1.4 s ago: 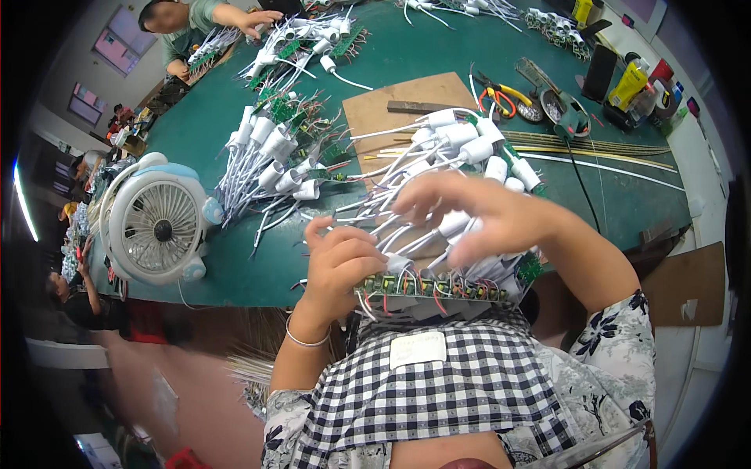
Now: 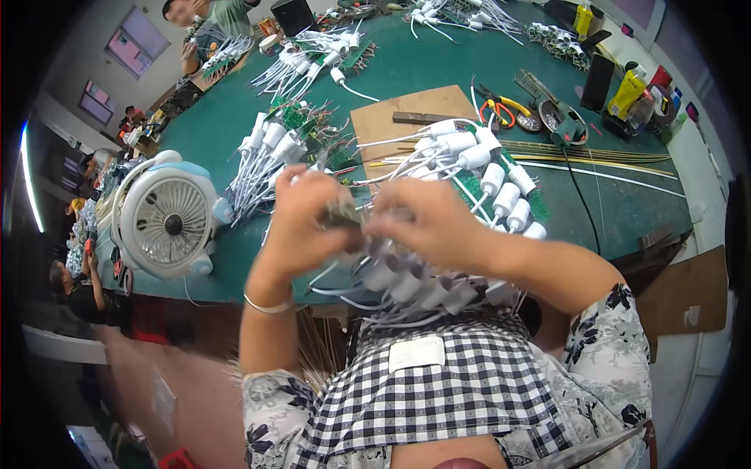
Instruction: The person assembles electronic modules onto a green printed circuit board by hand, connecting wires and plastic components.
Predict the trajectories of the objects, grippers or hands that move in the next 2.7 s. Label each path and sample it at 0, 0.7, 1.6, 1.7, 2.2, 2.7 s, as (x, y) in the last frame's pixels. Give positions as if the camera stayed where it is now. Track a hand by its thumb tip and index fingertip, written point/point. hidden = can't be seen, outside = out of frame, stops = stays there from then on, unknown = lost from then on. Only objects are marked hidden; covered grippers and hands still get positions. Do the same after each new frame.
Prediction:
green circuit board strip with wired white sockets: (405, 249) (424, 287) (423, 285) (422, 281) (422, 263) (425, 253)
left hand: (361, 233)/(345, 208) (364, 282)/(360, 280) (378, 280)/(373, 271) (384, 279)/(376, 266) (393, 265)/(380, 243) (391, 248)/(381, 223)
right hand: (372, 234)/(379, 217) (420, 260)/(400, 248) (420, 303)/(413, 280) (423, 294)/(417, 277) (426, 253)/(422, 249) (421, 237)/(428, 231)

